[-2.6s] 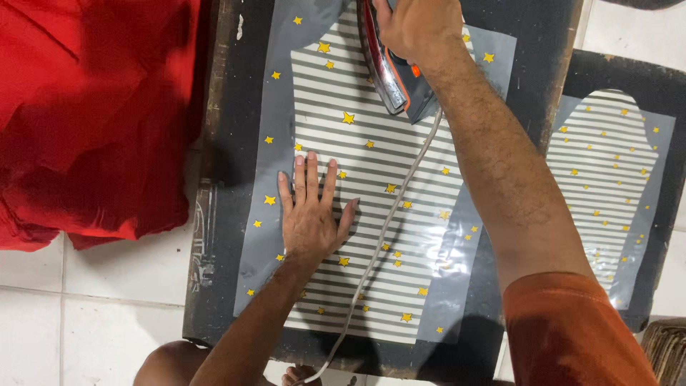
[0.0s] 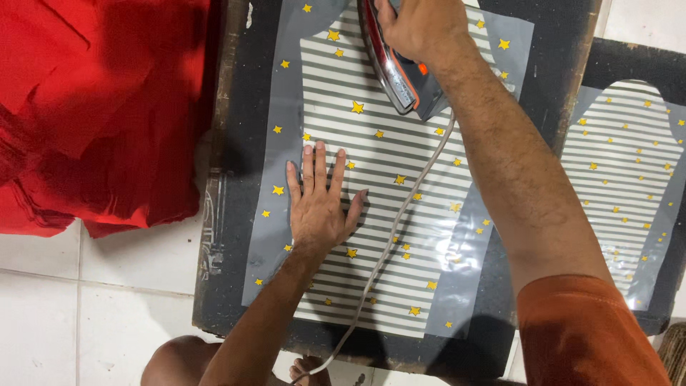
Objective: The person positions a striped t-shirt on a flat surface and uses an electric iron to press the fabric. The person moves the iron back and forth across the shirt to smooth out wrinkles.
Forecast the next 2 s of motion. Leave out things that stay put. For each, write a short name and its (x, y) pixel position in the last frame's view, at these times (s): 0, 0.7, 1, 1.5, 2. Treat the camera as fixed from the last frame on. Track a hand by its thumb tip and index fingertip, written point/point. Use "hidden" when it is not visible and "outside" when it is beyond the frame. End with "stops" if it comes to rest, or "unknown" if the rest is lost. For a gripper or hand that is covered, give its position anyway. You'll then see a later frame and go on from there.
red and black electric iron: (405, 62) (455, 69) (481, 77) (502, 90) (477, 102)
right hand: outside/(408, 14) (474, 35)/(459, 2) (499, 50)/(490, 2) (520, 30)/(551, 49) (484, 47)/(517, 57)

